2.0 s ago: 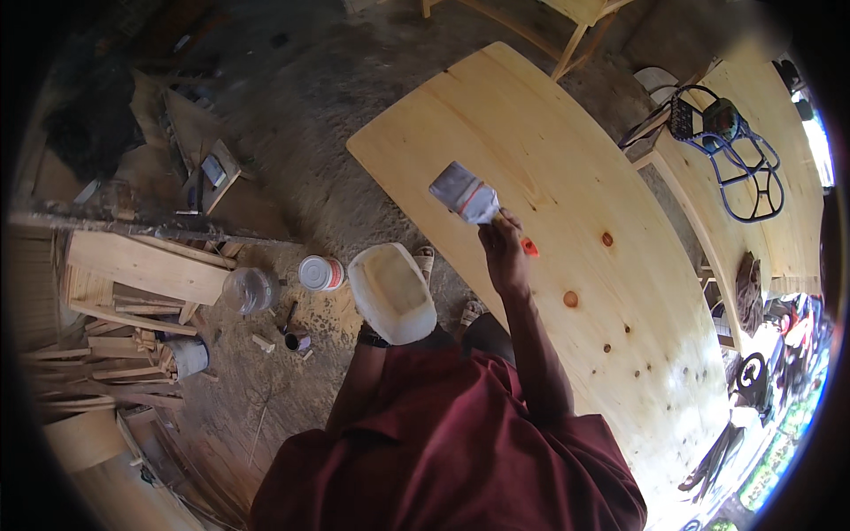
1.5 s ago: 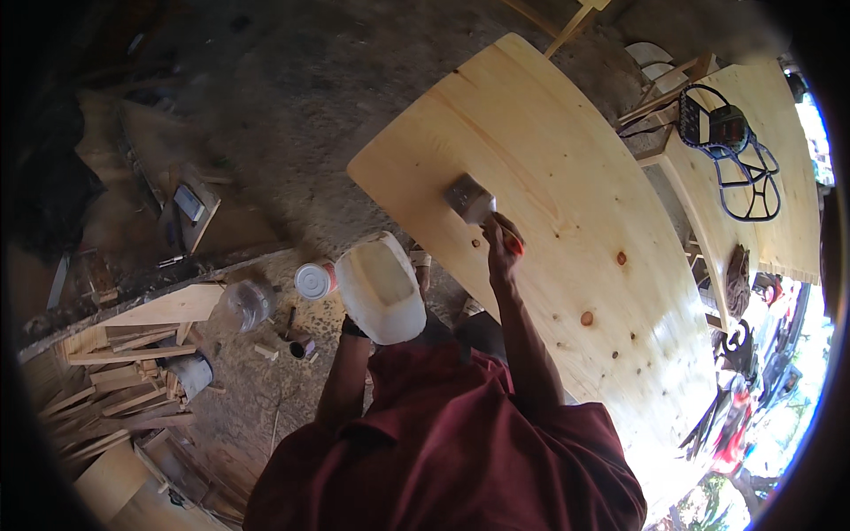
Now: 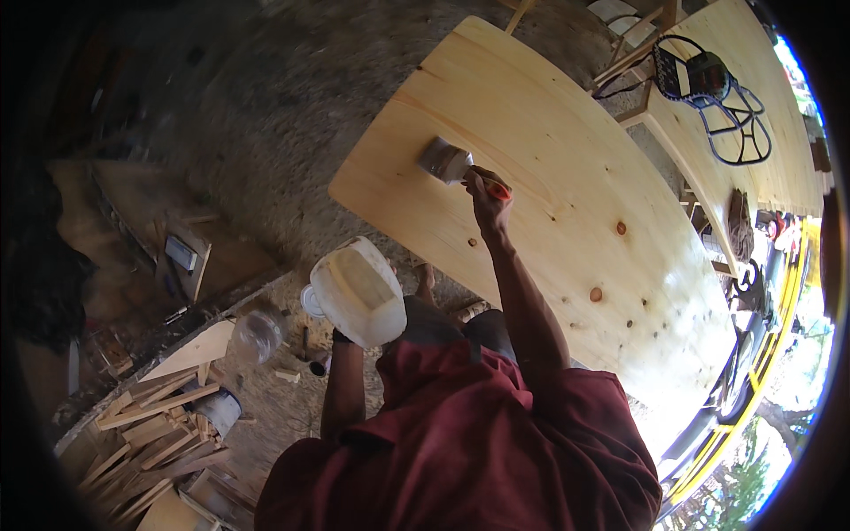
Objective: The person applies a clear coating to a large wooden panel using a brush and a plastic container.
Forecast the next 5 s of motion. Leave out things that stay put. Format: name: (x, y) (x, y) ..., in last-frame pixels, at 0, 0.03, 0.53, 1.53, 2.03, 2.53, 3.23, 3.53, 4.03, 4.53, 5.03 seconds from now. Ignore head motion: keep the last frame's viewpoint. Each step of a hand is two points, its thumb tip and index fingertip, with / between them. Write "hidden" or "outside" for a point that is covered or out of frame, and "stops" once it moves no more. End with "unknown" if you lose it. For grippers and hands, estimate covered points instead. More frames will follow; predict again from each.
wide paintbrush with orange-tipped handle: (456, 166) (458, 167) (510, 209) (596, 284) (622, 311) (647, 335) (672, 364) (682, 375) (691, 387) (700, 396) (703, 402)
cut-open white plastic container: (357, 292) (360, 292) (398, 315) (515, 381) (565, 380) (601, 390) (647, 397) (670, 407) (678, 413) (688, 419) (686, 421)
left hand: (322, 276)/(363, 257) (325, 276)/(366, 258) (370, 293)/(410, 280) (506, 359)/(536, 352) (568, 357)/(580, 354) (608, 366)/(615, 367) (657, 379)/(657, 374) (677, 391)/(679, 389) (687, 400)/(684, 396) (696, 407)/(690, 405) (694, 410)/(688, 407)
right hand: (473, 173)/(471, 169) (476, 176)/(474, 172) (527, 219)/(523, 213) (609, 293)/(602, 284) (633, 319)/(627, 312) (654, 342)/(650, 336) (678, 370)/(675, 365) (685, 381)/(684, 376) (695, 392)/(693, 388) (704, 400)/(702, 398) (708, 406)/(707, 403)

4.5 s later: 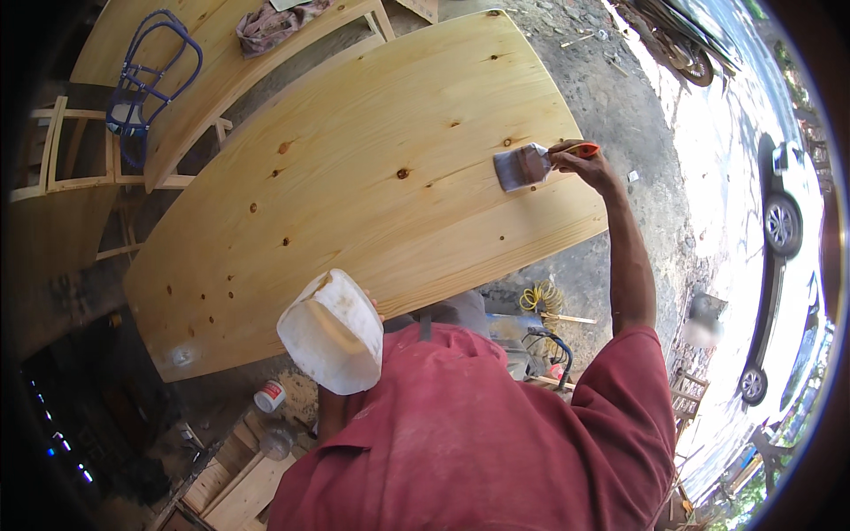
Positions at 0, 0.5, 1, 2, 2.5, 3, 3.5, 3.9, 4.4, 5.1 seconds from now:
wide paintbrush with orange-tipped handle: (534, 163) (597, 142) (636, 133) (233, 446) (183, 463) (174, 412) (164, 364) (172, 354) (164, 367) (154, 357)
cut-open white plastic container: (331, 332) (336, 337) (321, 343) (248, 407) (205, 421) (195, 417) (188, 411) (198, 408) (200, 413) (191, 419)
left hand: (312, 305)/(352, 289) (317, 312)/(355, 294) (302, 324)/(334, 302) (234, 416)/(232, 397) (206, 440)/(199, 419) (196, 427)/(189, 412) (187, 419)/(179, 405) (195, 418)/(192, 402) (196, 419)/(193, 404) (188, 422)/(185, 410)
right hand: (557, 154)/(552, 153) (617, 134)/(612, 131) (655, 143)/(651, 136) (237, 448)/(233, 443) (193, 464)/(183, 467) (171, 404)/(171, 402) (163, 363)/(165, 356) (171, 355)/(173, 349) (162, 365)/(165, 360) (151, 356)/(155, 350)

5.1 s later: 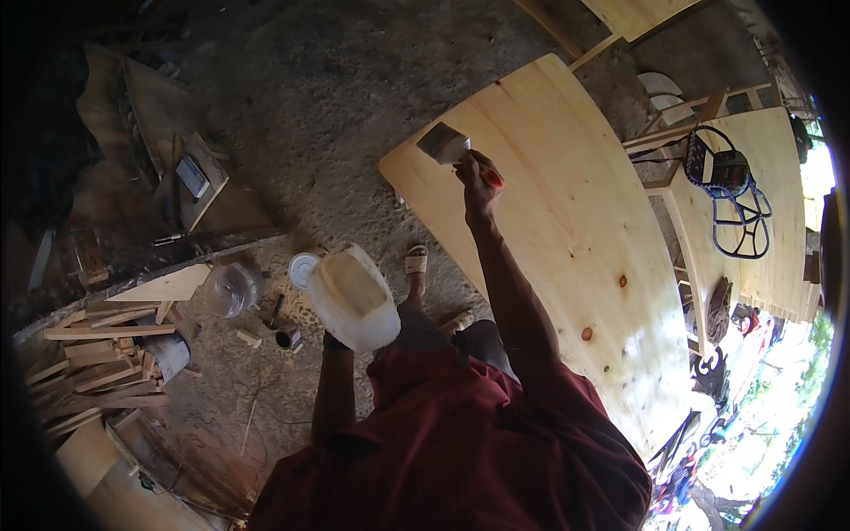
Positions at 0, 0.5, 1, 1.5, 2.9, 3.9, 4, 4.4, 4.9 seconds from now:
wide paintbrush with orange-tipped handle: (452, 149) (448, 145) (478, 181) (510, 226) (578, 336) (611, 398) (613, 402) (621, 421) (627, 441)
cut-open white plastic container: (353, 297) (340, 296) (355, 308) (390, 353) (452, 467) (509, 477) (516, 478) (548, 475) (588, 479)
left hand: (324, 279)/(352, 261) (302, 288)/(328, 265) (318, 298)/(356, 273) (353, 346)/(387, 321) (431, 468)/(451, 453) (497, 479)/(519, 458) (507, 478)/(527, 460) (546, 471)/(562, 459) (593, 470)/(601, 465)
right hand: (469, 158)/(468, 154) (467, 156)/(464, 152) (496, 195)/(492, 190) (525, 240)/(521, 232) (588, 346)/(584, 335) (618, 405)/(615, 397) (620, 409)/(617, 401) (625, 428)/(622, 422) (631, 446)/(628, 442)

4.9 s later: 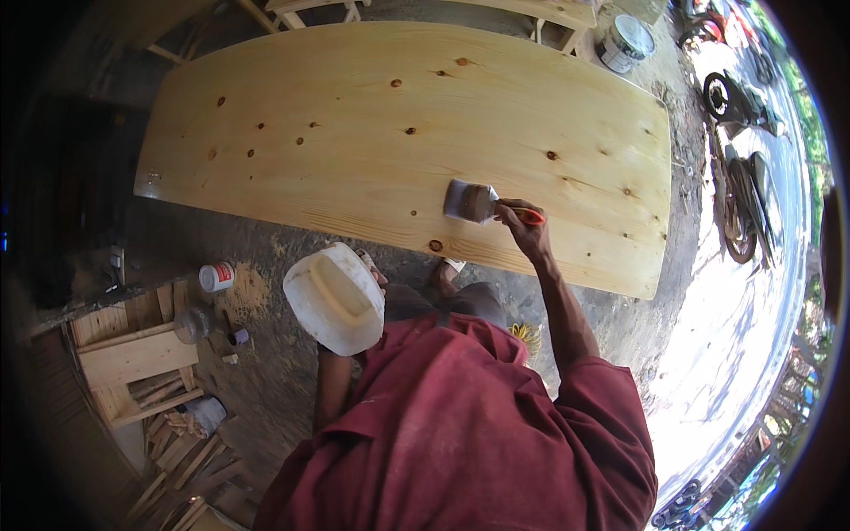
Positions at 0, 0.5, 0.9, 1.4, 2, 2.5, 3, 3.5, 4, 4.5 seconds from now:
wide paintbrush with orange-tipped handle: (481, 203) (577, 230) (630, 244) (666, 256) (700, 254) (265, 304) (157, 309) (130, 264) (138, 211) (155, 188)
cut-open white plastic container: (335, 297) (376, 284) (379, 273) (365, 273) (323, 283) (287, 284) (203, 283) (157, 269) (153, 262) hidden
left hand: (319, 274)/(356, 261) (350, 262)/(397, 246) (357, 252)/(405, 238) (343, 259)/(392, 242) (299, 269)/(347, 245) (247, 272)/(268, 247) (184, 297)/(187, 273) (151, 291)/(151, 270) (149, 278)/(151, 258) unknown
right hand: (503, 207)/(499, 204) (598, 235)/(592, 232) (649, 249)/(644, 246) (682, 260)/(679, 256) (711, 265)/(709, 260) (295, 313)/(285, 301) (162, 309)/(157, 304) (134, 265)/(135, 255) (146, 202)/(145, 203) (157, 186)/(162, 182)

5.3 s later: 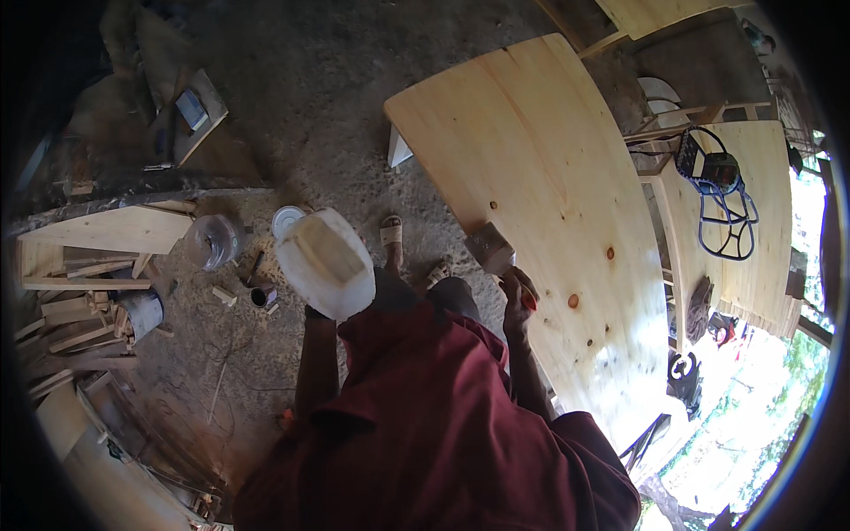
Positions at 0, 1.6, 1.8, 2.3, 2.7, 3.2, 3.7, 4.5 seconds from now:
wide paintbrush with orange-tipped handle: (495, 255) (433, 105) (444, 118) (476, 169) (501, 214) (524, 260) (544, 302) (566, 349)
cut-open white plastic container: hidden hidden hidden (340, 286) (363, 336) (377, 374) (389, 408) hidden
right hand: (514, 278)/(512, 268) (446, 114)/(444, 111) (458, 130)/(456, 127) (491, 185)/(488, 179) (514, 232)/(510, 224) (536, 276)/(532, 266) (556, 314)/(551, 303) (576, 362)/(572, 350)

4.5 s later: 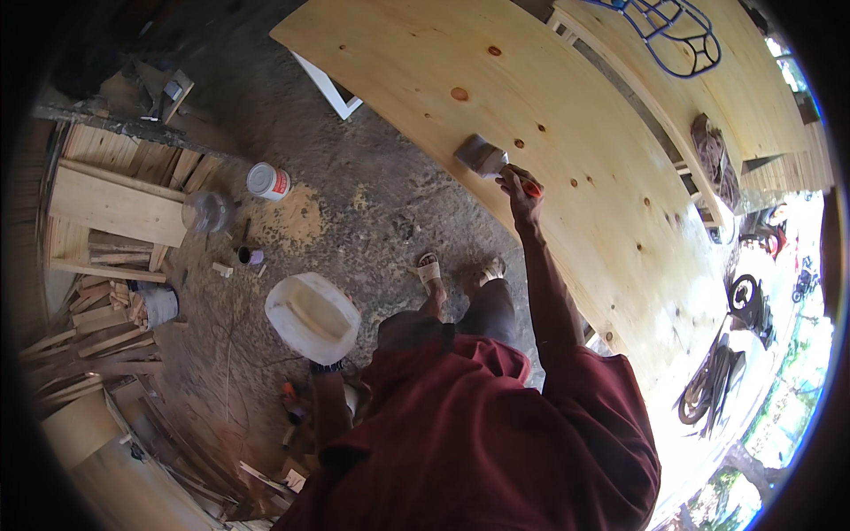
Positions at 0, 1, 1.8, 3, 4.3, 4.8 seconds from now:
wide paintbrush with orange-tipped handle: (490, 161) (571, 253) (618, 323) (661, 390) (685, 425) (630, 399)
cut-open white plastic container: hidden (386, 326) hidden (479, 364) (526, 349) (550, 338)
right hand: (511, 172)/(507, 167) (588, 269)/(582, 261) (631, 335)/(625, 328) (669, 400)/(666, 395) (683, 441)/(684, 436) (632, 417)/(641, 410)

